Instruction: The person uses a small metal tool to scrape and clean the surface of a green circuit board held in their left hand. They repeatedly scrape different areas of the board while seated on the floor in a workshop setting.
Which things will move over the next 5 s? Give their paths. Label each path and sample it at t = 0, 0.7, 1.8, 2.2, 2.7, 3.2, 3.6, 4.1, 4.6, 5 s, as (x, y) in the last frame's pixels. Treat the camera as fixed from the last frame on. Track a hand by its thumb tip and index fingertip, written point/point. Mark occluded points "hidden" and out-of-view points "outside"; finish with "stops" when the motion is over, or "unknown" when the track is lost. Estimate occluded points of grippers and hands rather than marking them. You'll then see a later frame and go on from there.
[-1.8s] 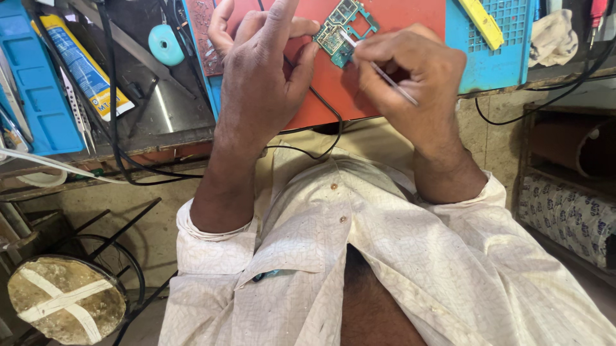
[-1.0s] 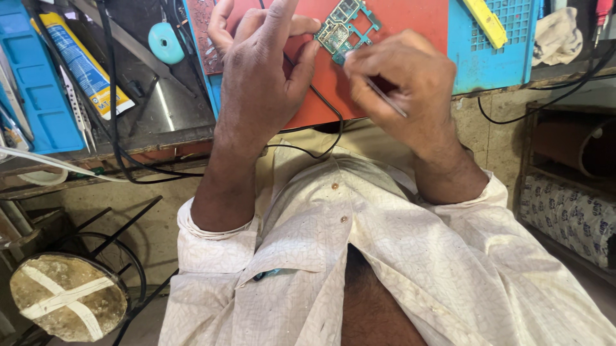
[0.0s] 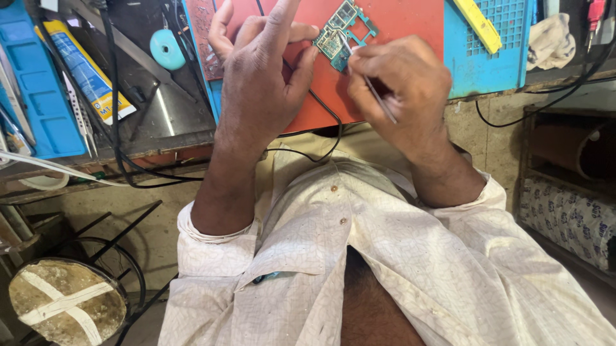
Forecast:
thin metal scraping tool: (370, 83) (362, 94) (366, 91) (365, 93) (372, 94) (365, 93) (369, 82) (364, 94) (375, 79) (372, 92)
right hand: (355, 70)/(358, 62) (343, 83)/(347, 75) (345, 83)/(348, 74) (344, 76)/(349, 68) (349, 77)/(354, 74) (345, 80)/(349, 72) (352, 69)/(355, 67) (347, 87)/(347, 79) (360, 69)/(359, 64) (355, 84)/(355, 75)

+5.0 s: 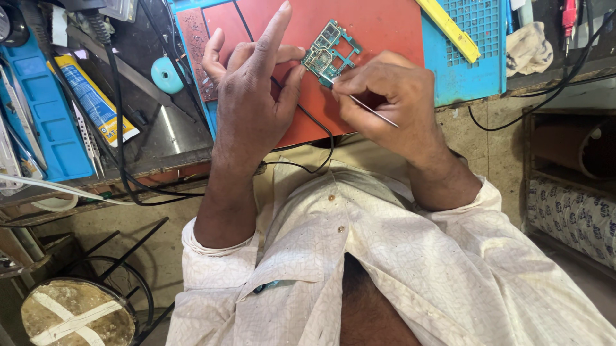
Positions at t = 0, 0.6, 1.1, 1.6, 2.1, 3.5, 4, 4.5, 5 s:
green circuit board: (330, 53) (328, 52) (323, 53) (329, 50) (326, 53) (333, 63) (332, 65) stops
thin metal scraping tool: (362, 103) (412, 213) outside hidden hidden (388, 96) (392, 87) (383, 95) (375, 101)
left hand: (303, 68)/(283, 15) (298, 71)/(280, 16) (287, 72)/(279, 14) (299, 83)/outside (327, 85)/outside (333, 97)/(306, 20) (334, 100)/(303, 20) (330, 104)/(306, 18) (331, 104)/(303, 24)
right hand: (346, 96)/(345, 88) (513, 286)/(506, 294) outside outside outside/(542, 314) (371, 80)/(372, 75) (372, 81)/(369, 75) (358, 86)/(364, 80) (354, 85)/(361, 77)

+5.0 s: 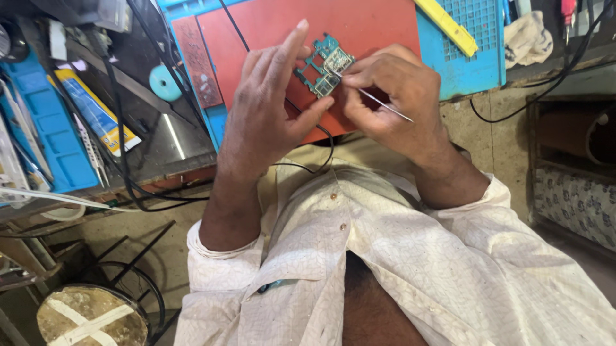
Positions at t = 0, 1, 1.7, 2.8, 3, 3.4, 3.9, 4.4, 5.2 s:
thin metal scraping tool: (373, 98) (375, 85) (375, 89) (374, 99) (374, 98) (388, 82) (386, 81) (383, 79) (379, 87)
right hand: (352, 83)/(358, 75) (356, 81)/(358, 74) (353, 79)/(354, 69) (356, 83)/(355, 72) (353, 85)/(355, 78) (359, 71)/(363, 70) (360, 71)/(362, 68) (358, 66)/(360, 64) (352, 74)/(355, 67)

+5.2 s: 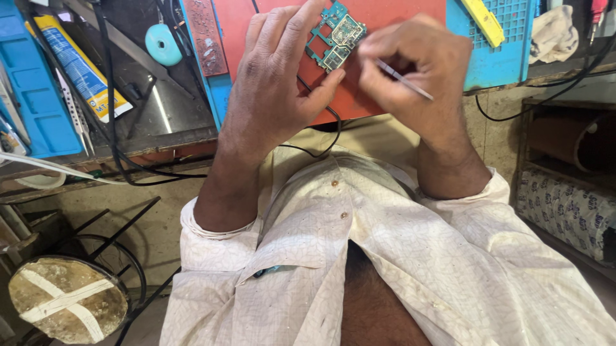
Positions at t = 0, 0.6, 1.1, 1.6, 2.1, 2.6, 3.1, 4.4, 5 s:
thin metal scraping tool: (393, 73) (399, 58) (392, 69) (385, 75) (389, 63) (388, 65) (390, 60) (387, 71) (393, 64)
left hand: (333, 76)/(315, 4) (337, 78)/(316, 2) (334, 78)/(318, 5) (333, 78)/(319, 5) (334, 77)/outside (335, 77)/(316, 0) (332, 80)/(317, 1) (329, 75)/(322, 8) (309, 74)/(326, 9)

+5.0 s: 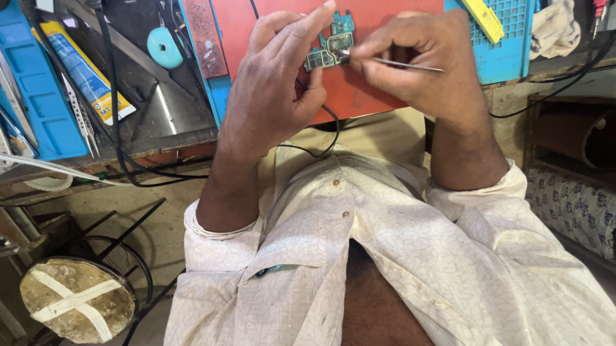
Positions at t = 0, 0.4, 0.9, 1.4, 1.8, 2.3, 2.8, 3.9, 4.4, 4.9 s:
green circuit board: (330, 43) (335, 42) (333, 37) (333, 37) (336, 38) (340, 41) (341, 43) (342, 44) (344, 40) (331, 34)
thin metal scraping tool: (393, 62) (394, 61) (400, 55) (392, 58) (399, 61) (398, 63) (397, 62) (404, 56) (400, 75) (417, 63)
left hand: (309, 74)/(324, 9) (305, 66)/(330, 9) (321, 59)/(306, 7) (342, 70)/(311, 3) (333, 73)/(313, 12) (325, 72)/(322, 14) (316, 72)/(320, 15) (319, 68)/(320, 14) (314, 71)/(322, 0) (336, 68)/outside
right hand: (365, 62)/(364, 53) (364, 64)/(365, 58) (366, 58)/(369, 48) (364, 58)/(363, 49) (372, 62)/(370, 53) (368, 64)/(368, 60) (366, 54)/(366, 53) (365, 56)/(367, 53) (367, 65)/(368, 60) (386, 61)/(392, 53)

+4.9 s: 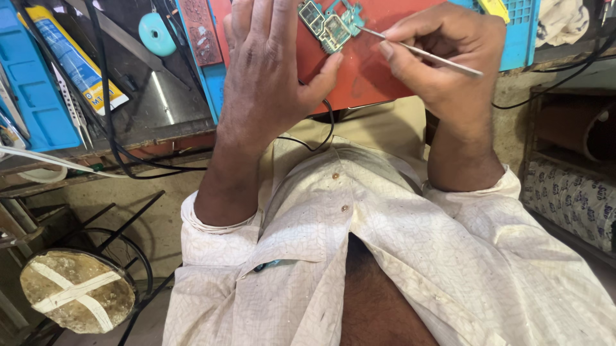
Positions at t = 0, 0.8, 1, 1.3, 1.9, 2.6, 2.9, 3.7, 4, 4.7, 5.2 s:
thin metal scraping tool: (419, 51) (402, 63) (401, 63) (395, 75) (393, 73) (393, 57) (392, 70) (391, 70) (395, 55) (393, 67) (397, 55)
left hand: (336, 57)/outside (341, 59)/outside (340, 62)/outside (341, 60)/outside (337, 62)/outside (333, 64)/outside (335, 68)/outside (331, 67)/(318, 8) stops
right hand: (387, 49)/(393, 41) (379, 54)/(379, 51) (378, 55)/(377, 47) (378, 61)/(377, 54) (375, 58)/(373, 46) (370, 54)/(369, 45) (370, 56)/(374, 49) (370, 56)/(371, 49) (371, 50)/(373, 42) (374, 53)/(372, 43) (374, 47)/(373, 42)

